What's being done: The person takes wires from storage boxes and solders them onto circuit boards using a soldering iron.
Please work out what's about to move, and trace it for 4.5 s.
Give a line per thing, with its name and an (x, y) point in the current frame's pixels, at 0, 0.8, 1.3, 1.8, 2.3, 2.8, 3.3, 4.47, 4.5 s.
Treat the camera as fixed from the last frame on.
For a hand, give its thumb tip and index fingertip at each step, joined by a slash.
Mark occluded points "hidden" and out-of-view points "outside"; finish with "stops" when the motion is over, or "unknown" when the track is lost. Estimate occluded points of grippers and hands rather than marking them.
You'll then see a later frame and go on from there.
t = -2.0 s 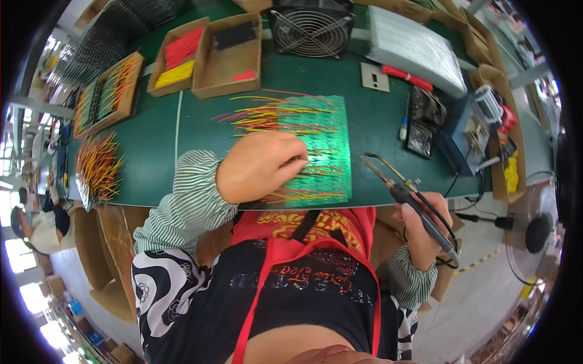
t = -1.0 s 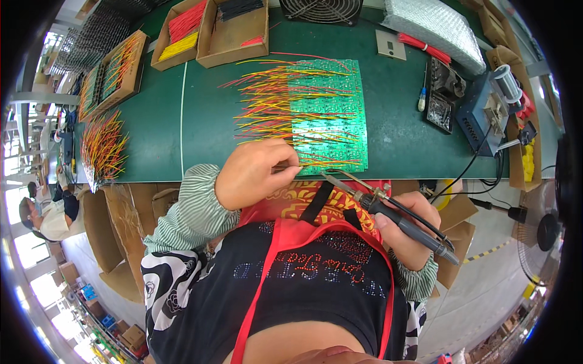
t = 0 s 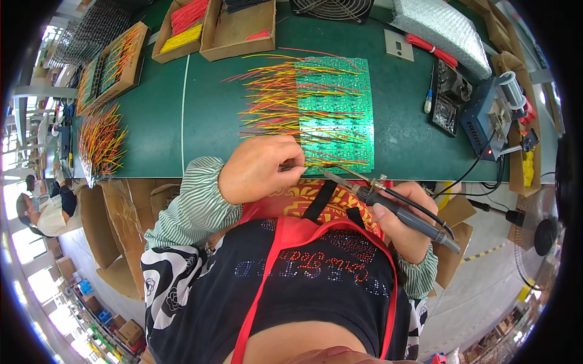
soldering iron with grey handle: (394, 208) (403, 211) (403, 210) (402, 208) (417, 214) (417, 214) (418, 211) (424, 208) (424, 208)
left hand: (299, 171)/(295, 165) (319, 170)/(315, 165) (318, 170)/(314, 165) (317, 169)/(312, 167) (318, 169)/(313, 163) (336, 169)/(330, 166) (336, 169)/(330, 165) (351, 171)/(348, 165) (351, 172)/(348, 166)
right hand: (375, 209)/(384, 198) (387, 211)/(395, 200) (386, 209)/(392, 199) (383, 208)/(391, 198) (400, 214)/(408, 202) (400, 212)/(408, 203) (400, 209)/(407, 200) (418, 209)/(422, 200) (417, 208)/(421, 200)

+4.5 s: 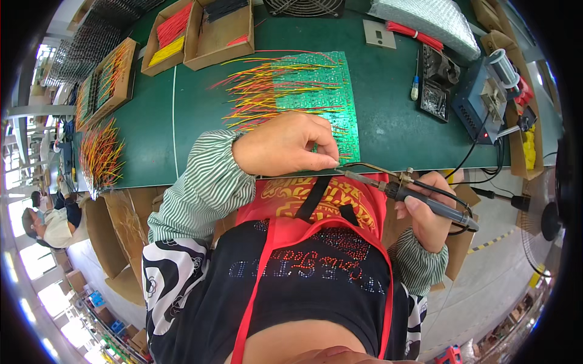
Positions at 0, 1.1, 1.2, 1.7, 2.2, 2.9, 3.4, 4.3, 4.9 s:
soldering iron with grey handle: (414, 197) (411, 192) (411, 192) (418, 182) (420, 179) (421, 179) (424, 178) (424, 176) (426, 173)
left hand: (333, 166)/(330, 160) (326, 174)/(321, 170) (324, 174)/(321, 169) (322, 166)/(318, 160) (327, 160)/(328, 154) (329, 159)/(330, 152) (334, 156)/(329, 151) (334, 156)/(331, 150) (332, 151)/(329, 145)
right hand: (407, 199)/(412, 189) (404, 192)/(408, 185) (405, 193)/(408, 185) (412, 183)/(414, 174) (418, 178)/(418, 172) (418, 178)/(419, 170) (422, 176)/(423, 168) (425, 176)/(424, 168) (427, 173)/(427, 166)

